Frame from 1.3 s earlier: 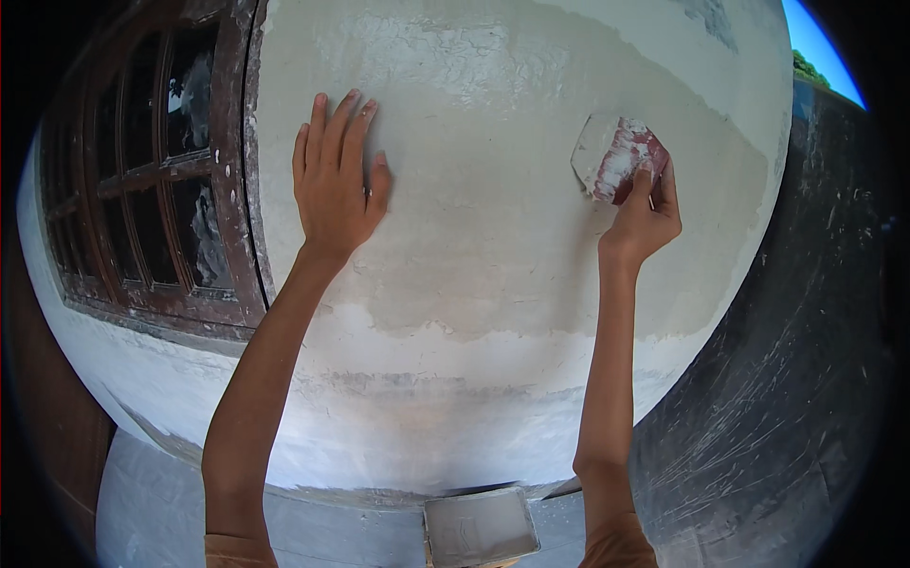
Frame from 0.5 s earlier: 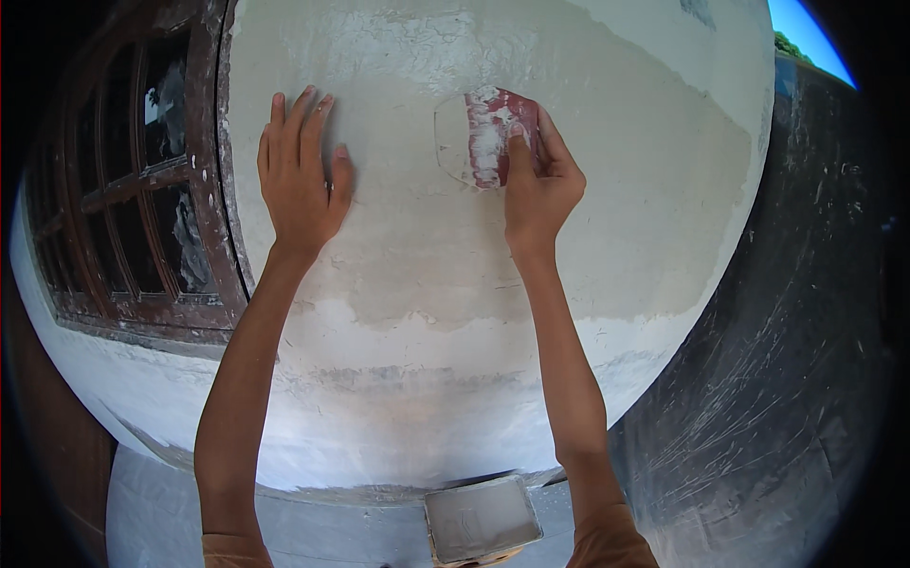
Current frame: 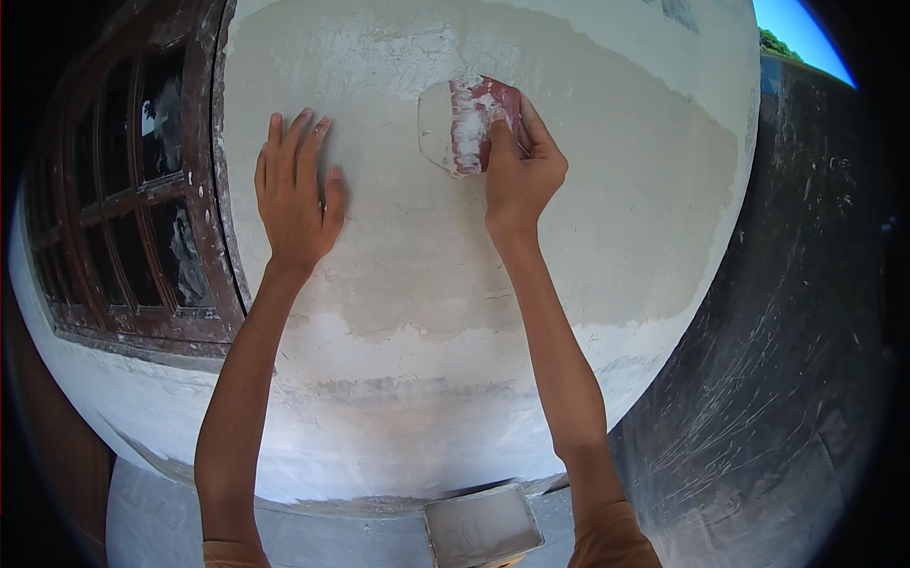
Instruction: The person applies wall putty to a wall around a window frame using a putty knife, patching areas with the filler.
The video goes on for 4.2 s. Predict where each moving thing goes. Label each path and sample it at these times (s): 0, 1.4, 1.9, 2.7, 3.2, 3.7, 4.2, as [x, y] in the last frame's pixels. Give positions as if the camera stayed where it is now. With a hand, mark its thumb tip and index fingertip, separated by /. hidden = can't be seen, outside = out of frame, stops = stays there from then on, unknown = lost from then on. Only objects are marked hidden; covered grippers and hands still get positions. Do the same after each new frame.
red putty knife (flat scraper blade): [469, 126] [462, 155] [587, 186] [529, 459] [514, 532] [501, 539] [497, 553]
left hand: [329, 167]/[321, 120] [331, 167]/[324, 119] [357, 182]/[355, 137] [413, 483]/[406, 462] [425, 559]/[411, 548] outside/[418, 565] [439, 567]/[433, 566]
right hand: [495, 119]/[513, 94] [492, 153]/[508, 122] [614, 187]/[630, 173] [539, 454]/[546, 440] [520, 530]/[522, 523] [505, 539]/[501, 534] [504, 548]/[498, 545]

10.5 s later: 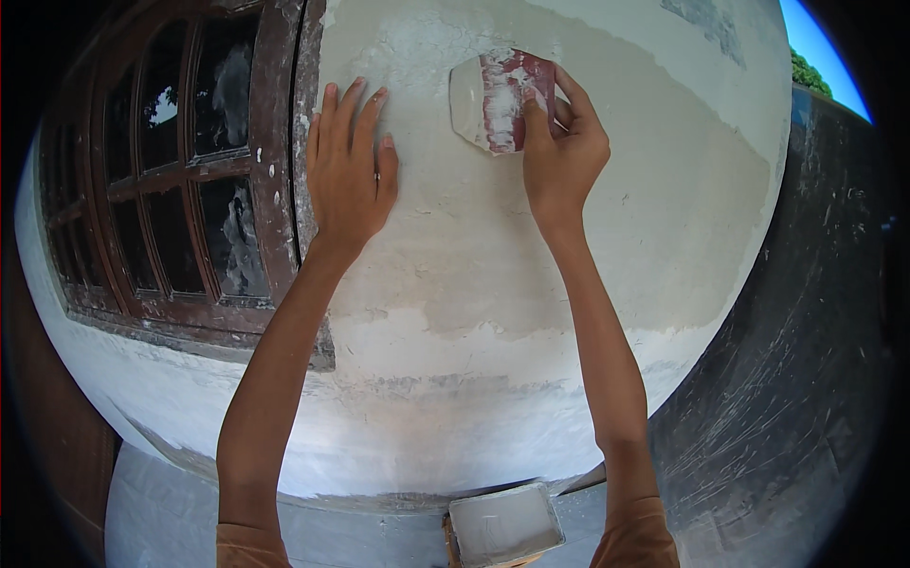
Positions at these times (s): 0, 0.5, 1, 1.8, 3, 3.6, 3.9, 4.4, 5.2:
red putty knife (flat scraper blade): [502, 101] [571, 122] [565, 135] [531, 145] [484, 87] [571, 87] [605, 125] [559, 133] [616, 164]
right hand: [531, 100]/[550, 74] [599, 127]/[620, 102] [591, 142]/[612, 116] [559, 152]/[579, 124] [519, 82]/[531, 53] [583, 88]/[598, 68] [614, 129]/[631, 110] [594, 141]/[612, 121] [620, 166]/[635, 148]

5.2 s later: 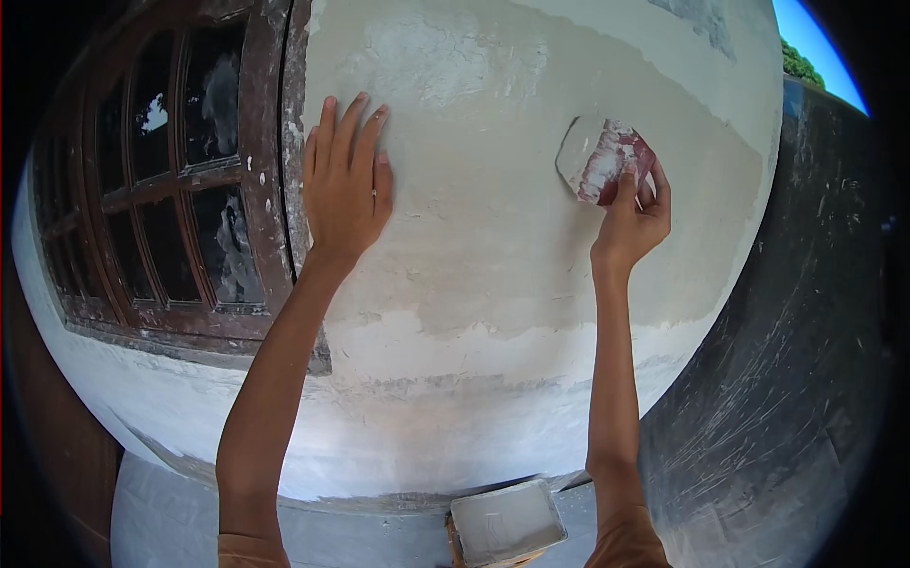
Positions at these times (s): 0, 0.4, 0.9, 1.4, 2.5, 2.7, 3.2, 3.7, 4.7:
red putty knife (flat scraper blade): [603, 160] [610, 176] [619, 187] [597, 112] [553, 47] [451, 86] [525, 101] [617, 99] [563, 142]
right hand: [606, 162]/[622, 144] [631, 184]/[648, 172] [638, 198]/[653, 186] [627, 117]/[639, 102] [581, 41]/[583, 14] [483, 66]/[480, 35] [560, 97]/[566, 68] [636, 100]/[648, 84] [594, 145]/[606, 124]

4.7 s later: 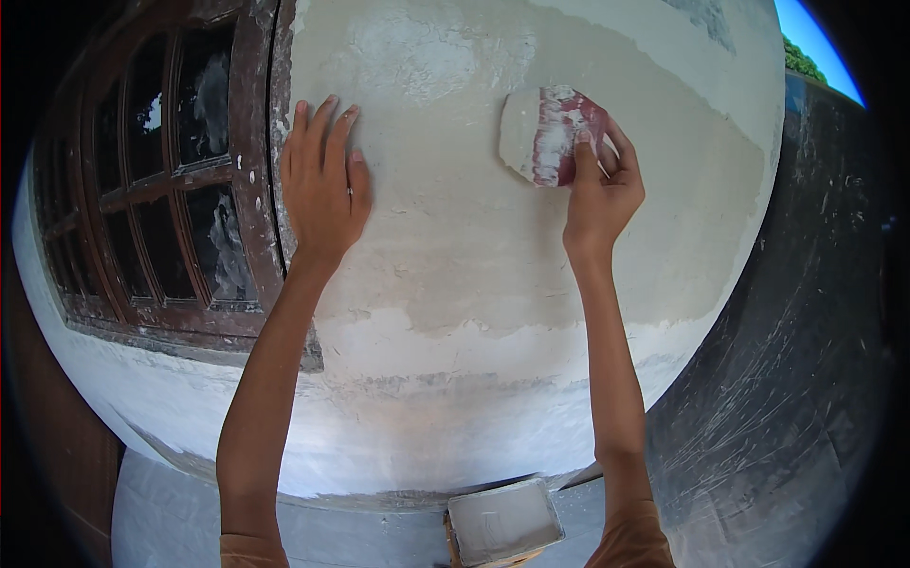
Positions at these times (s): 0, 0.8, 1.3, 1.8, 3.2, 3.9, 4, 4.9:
red putty knife (flat scraper blade): [552, 136] [590, 116] [602, 134] [596, 150] [538, 414] [537, 528] [532, 535] [515, 546]
left hand: [350, 151]/[349, 111] [364, 156]/[363, 114] [360, 157]/[361, 114] [357, 158]/[357, 116] [392, 429]/[387, 404] [453, 560]/[432, 556] [453, 565]/[432, 567] [464, 564]/[462, 565]
right hand: [584, 139]/[596, 117] [615, 121]/[632, 110] [626, 145]/[643, 133] [621, 160]/[637, 149] [555, 409]/[562, 391] [542, 527]/[541, 519] [537, 532]/[536, 525] [521, 542]/[515, 538]

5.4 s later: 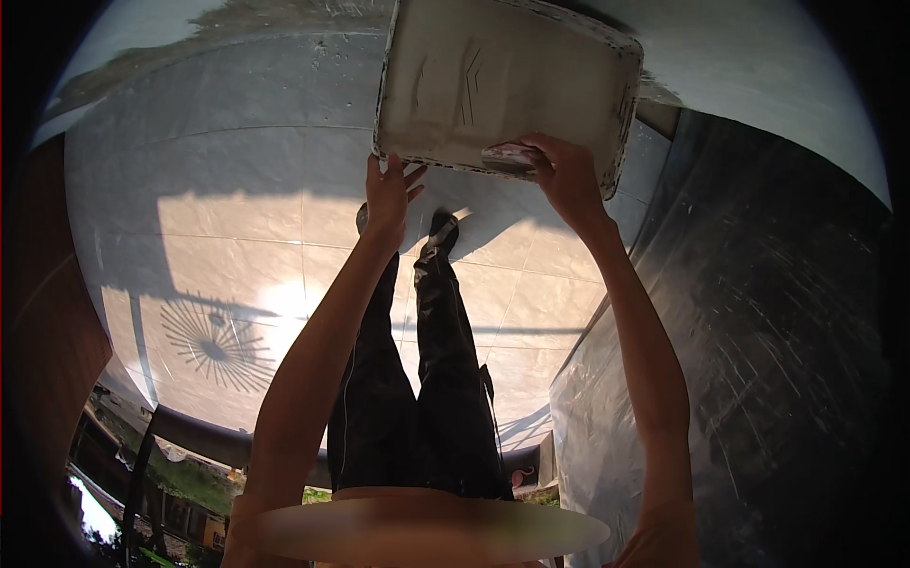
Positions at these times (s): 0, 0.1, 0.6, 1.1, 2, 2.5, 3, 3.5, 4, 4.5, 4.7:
red putty knife (flat scraper blade): [512, 158] [515, 156] [556, 123] hidden hidden hidden hidden hidden hidden hidden hidden
left hand: [394, 151]/[391, 148] [393, 151]/[388, 148] [378, 146]/[353, 140] unknown
right hand: [530, 155]/[520, 138] [534, 154]/[523, 136] [579, 119]/[579, 102] unknown

